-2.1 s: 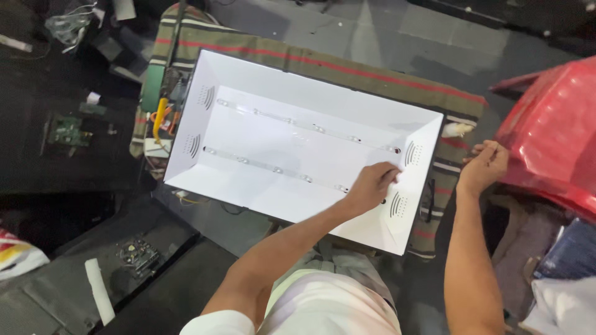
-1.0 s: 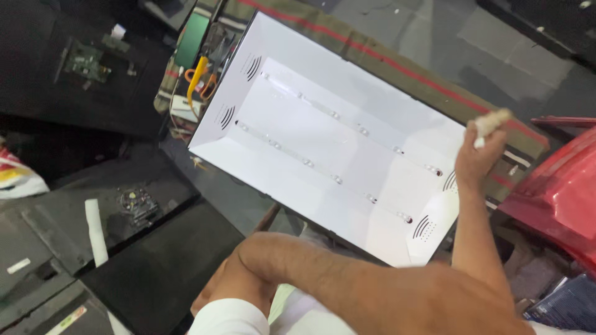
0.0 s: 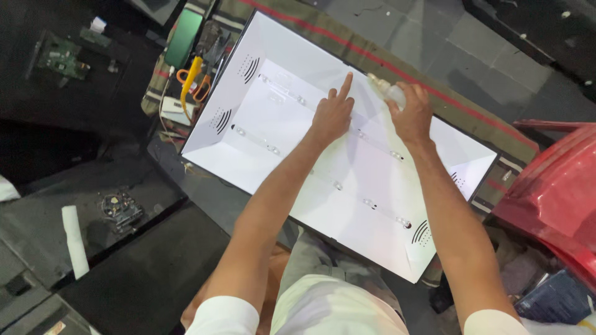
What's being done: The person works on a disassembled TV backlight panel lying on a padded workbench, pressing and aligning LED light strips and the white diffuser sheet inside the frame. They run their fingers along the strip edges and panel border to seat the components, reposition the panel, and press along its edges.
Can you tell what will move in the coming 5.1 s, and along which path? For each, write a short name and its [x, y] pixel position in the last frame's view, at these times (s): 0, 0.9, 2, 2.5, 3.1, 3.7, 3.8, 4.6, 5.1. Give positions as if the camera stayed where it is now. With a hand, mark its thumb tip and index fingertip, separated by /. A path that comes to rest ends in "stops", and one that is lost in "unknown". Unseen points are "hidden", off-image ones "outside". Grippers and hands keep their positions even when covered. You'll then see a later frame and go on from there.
small white glue bottle: [390, 91] [391, 81] [427, 93] [447, 103] [463, 111] [477, 118] [478, 119] [495, 128] [505, 135]
left hand: [344, 117]/[345, 110] [351, 105]/[353, 100] [368, 106]/[371, 103] [384, 114]/[388, 111] [400, 122]/[403, 119] [410, 126]/[413, 121] [409, 126]/[413, 122] [415, 129]/[418, 124] [424, 133]/[425, 129]
right hand: [387, 103]/[398, 84] [390, 92]/[400, 72] [427, 104]/[438, 87] [446, 115]/[459, 98] [465, 123]/[478, 106] [477, 130]/[492, 113] [480, 131]/[494, 114] [498, 140]/[512, 123] [509, 147]/[523, 131]

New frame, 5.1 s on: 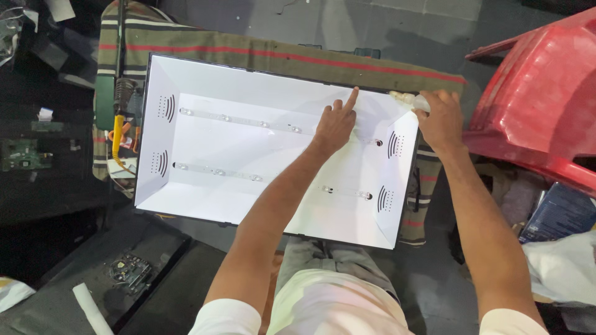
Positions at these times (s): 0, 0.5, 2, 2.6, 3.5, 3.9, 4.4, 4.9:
small white glue bottle: [413, 100] [416, 100] [393, 89] [379, 82] [375, 81] [364, 78] [359, 76] [356, 74]
left hand: [343, 124]/[344, 120] [343, 125]/[345, 120] [344, 124]/[345, 120] [341, 123]/[343, 118] [340, 122]/[341, 116] [338, 122]/[340, 116] [333, 116]/[333, 111] [331, 118]/[331, 113]
right hand: [416, 112]/[421, 93] [420, 111]/[425, 93] [397, 100]/[400, 79] [385, 92]/[384, 73] [384, 91]/[381, 72] [372, 88]/[369, 69] [370, 84]/[364, 66] [368, 83]/[362, 64]

